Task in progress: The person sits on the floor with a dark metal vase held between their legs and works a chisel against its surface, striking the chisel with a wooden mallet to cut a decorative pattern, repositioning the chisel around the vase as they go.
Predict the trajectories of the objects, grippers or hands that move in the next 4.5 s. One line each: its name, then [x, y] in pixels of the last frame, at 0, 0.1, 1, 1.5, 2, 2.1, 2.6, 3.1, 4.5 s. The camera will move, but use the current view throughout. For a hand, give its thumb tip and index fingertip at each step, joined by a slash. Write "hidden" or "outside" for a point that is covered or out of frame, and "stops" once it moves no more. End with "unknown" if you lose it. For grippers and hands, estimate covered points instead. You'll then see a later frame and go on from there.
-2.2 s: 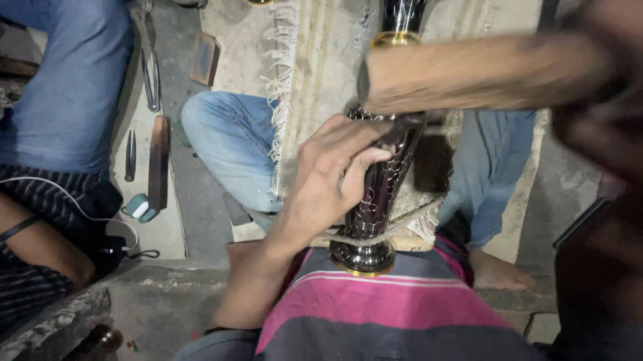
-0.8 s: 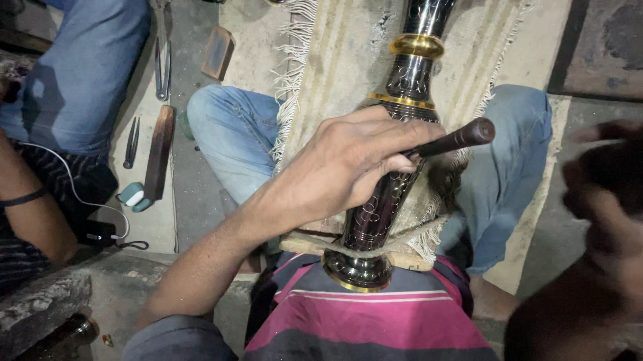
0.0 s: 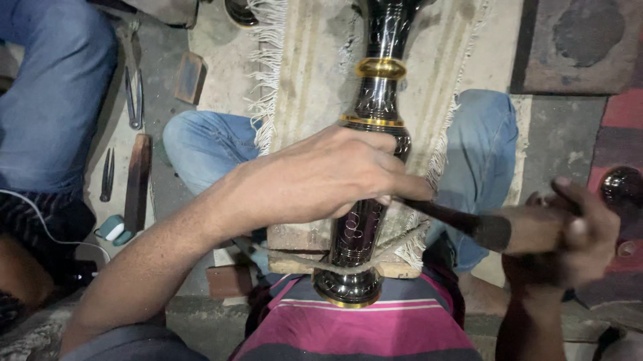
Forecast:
dark metal chisel: [432, 210] [431, 215] [433, 189] [433, 193] [405, 172] [388, 172] [353, 166] [326, 183] [436, 183]
wooden stick mallet: [537, 230] [589, 232] [586, 174] [559, 171] [588, 125] [463, 130] [349, 102] [344, 143] [590, 162]
left hand: [375, 186]/[432, 190] [375, 189]/[431, 193] [379, 192]/[422, 165] [377, 187]/[425, 172] [371, 191]/[383, 167] [365, 188]/[378, 165] [349, 182]/[351, 167] [349, 190]/[343, 180] [390, 197]/[420, 171]
right hand: [535, 210]/[599, 197] [530, 214]/[603, 202] [518, 190]/[585, 148] [538, 203]/[583, 165] [509, 174]/[538, 123] [502, 166]/[524, 110] [448, 124]/[405, 74] [395, 131]/[349, 94] [555, 165]/[572, 161]

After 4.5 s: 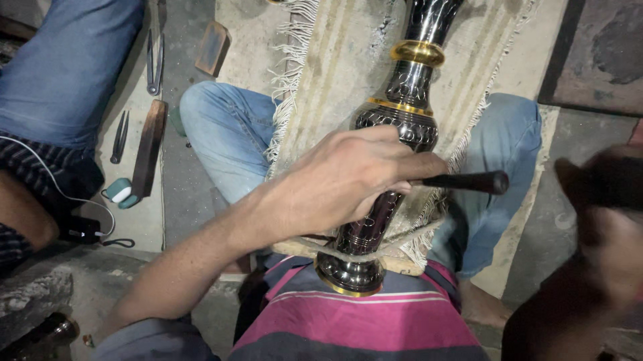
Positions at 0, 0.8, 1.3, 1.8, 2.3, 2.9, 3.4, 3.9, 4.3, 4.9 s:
dark metal chisel: [454, 182] [444, 175] [426, 158] [440, 168] [428, 172] [376, 163] [340, 200] [401, 160] [403, 165] [441, 174]
wooden stick mallet: [615, 180] [565, 199] [551, 151] [610, 185] [596, 158] [503, 76] [361, 153] [589, 78] [604, 99] [597, 207]
left hand: [403, 191]/[439, 167] [394, 170]/[429, 156] [397, 182]/[416, 143] [400, 185]/[427, 153] [391, 191]/[412, 158] [370, 181]/[368, 162] [355, 188]/[349, 179] [386, 185]/[384, 159] [391, 184]/[390, 158] [391, 192]/[427, 160]
right hand: [577, 180]/[596, 177] [520, 194]/[557, 187] [463, 174]/[506, 146] [547, 206]/[579, 174] [544, 196]/[572, 161] [508, 141]/[506, 86] [485, 146]/[472, 92] [530, 174]/[536, 126] [542, 173]/[552, 138] [549, 209]/[571, 195]

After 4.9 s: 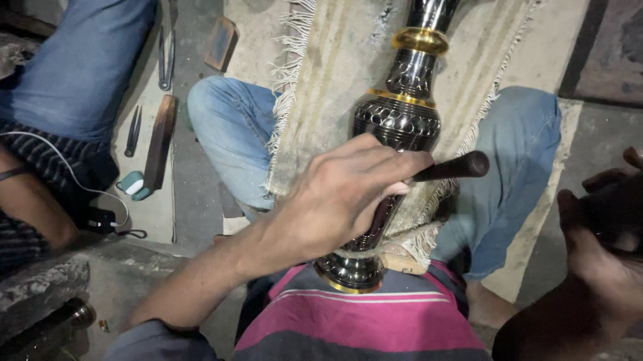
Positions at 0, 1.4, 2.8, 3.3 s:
dark metal chisel: [444, 169] [428, 137] [430, 178] [391, 169]
wooden stick mallet: [621, 209] [584, 229] [573, 131] [592, 87]
left hand: [391, 187]/[429, 155] [400, 170]/[419, 133] [386, 194]/[415, 166] [371, 187]/[377, 160]
right hand: [566, 210]/[592, 195] [485, 211]/[572, 191] [533, 195]/[555, 151] [521, 168]/[514, 109]

